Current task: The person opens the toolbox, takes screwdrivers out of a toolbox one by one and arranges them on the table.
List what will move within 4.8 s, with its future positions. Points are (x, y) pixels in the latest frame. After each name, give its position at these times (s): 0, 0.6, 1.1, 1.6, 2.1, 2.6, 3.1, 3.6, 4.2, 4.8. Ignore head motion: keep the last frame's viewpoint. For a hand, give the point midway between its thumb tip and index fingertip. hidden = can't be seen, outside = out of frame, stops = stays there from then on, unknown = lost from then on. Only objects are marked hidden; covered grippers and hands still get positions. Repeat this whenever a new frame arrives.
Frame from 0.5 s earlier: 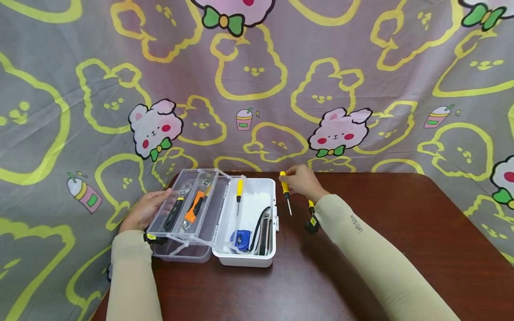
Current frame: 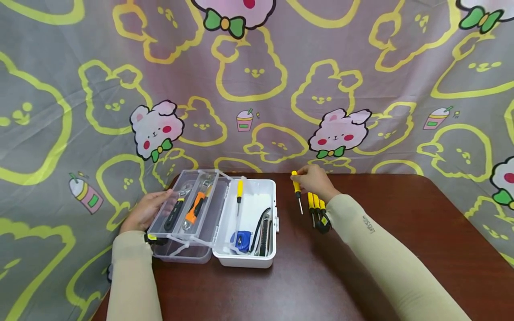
yellow-handled screwdriver: (297, 190) (313, 192) (325, 197) (332, 199) (335, 202) stops
right hand: (293, 177) (309, 181) (322, 185) (329, 188) (332, 192) (333, 194) (334, 197) (334, 198) (335, 194) (325, 185)

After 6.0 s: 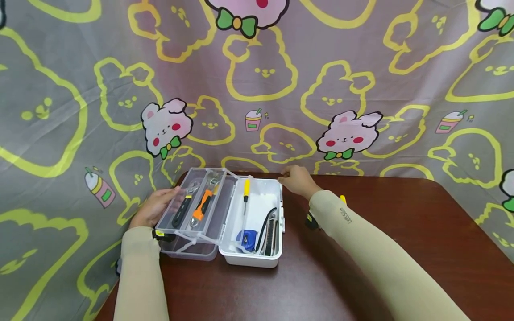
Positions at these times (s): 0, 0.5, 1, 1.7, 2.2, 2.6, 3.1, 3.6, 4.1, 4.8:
yellow-handled screwdriver: (246, 195) (246, 195) (246, 195) (245, 200) (242, 197) (239, 189) (243, 183) (244, 179) (254, 171) (279, 168)
right hand: (278, 177) (262, 178) (249, 180) (242, 190) (242, 191) (237, 179) (241, 172) (242, 168) (251, 160) (276, 156)

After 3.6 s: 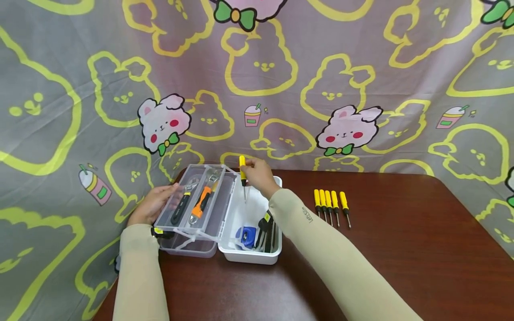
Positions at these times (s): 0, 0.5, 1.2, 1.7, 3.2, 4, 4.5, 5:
yellow-handled screwdriver: (243, 176) (253, 168) (279, 164) (292, 162) (331, 172) (349, 185) (353, 194) (356, 200)
right hand: (241, 164) (251, 157) (276, 153) (290, 152) (330, 161) (347, 174) (351, 183) (354, 191)

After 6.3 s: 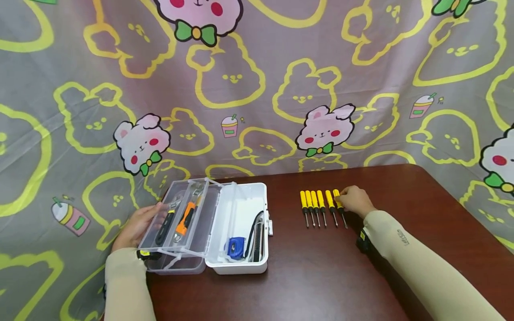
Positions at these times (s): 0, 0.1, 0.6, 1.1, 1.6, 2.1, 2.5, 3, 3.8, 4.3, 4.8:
right hand: (337, 199) (337, 199) (336, 199) (325, 183) (295, 188) (254, 194) (234, 197) (214, 203) (200, 215) (194, 223) (209, 218)

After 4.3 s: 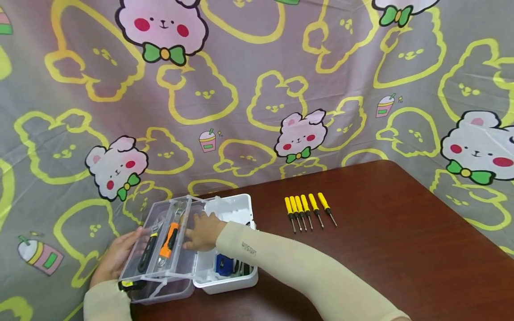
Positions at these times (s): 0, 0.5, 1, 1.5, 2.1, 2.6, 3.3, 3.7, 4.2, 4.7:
yellow-handled screwdriver: hidden (194, 217) hidden hidden (202, 212) (204, 210) (208, 203) (219, 200) (231, 196) (242, 190)
right hand: (179, 241) (194, 234) (194, 220) (193, 212) (199, 206) (198, 202) (202, 190) (213, 187) (225, 183) (235, 179)

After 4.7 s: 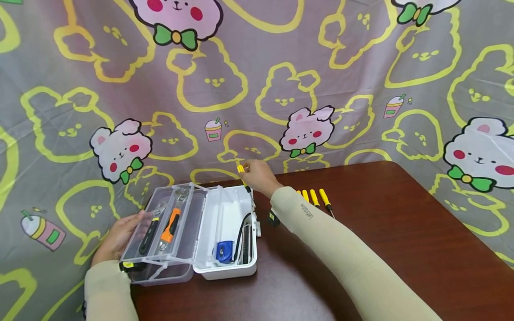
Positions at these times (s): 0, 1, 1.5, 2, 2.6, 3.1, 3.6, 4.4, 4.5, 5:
yellow-handled screwdriver: (246, 182) (275, 183) (286, 184) (296, 182) (308, 186) (323, 188) (328, 193) (323, 202) stops
right hand: (240, 171) (269, 170) (281, 171) (293, 171) (305, 175) (321, 178) (327, 183) (322, 196) stops

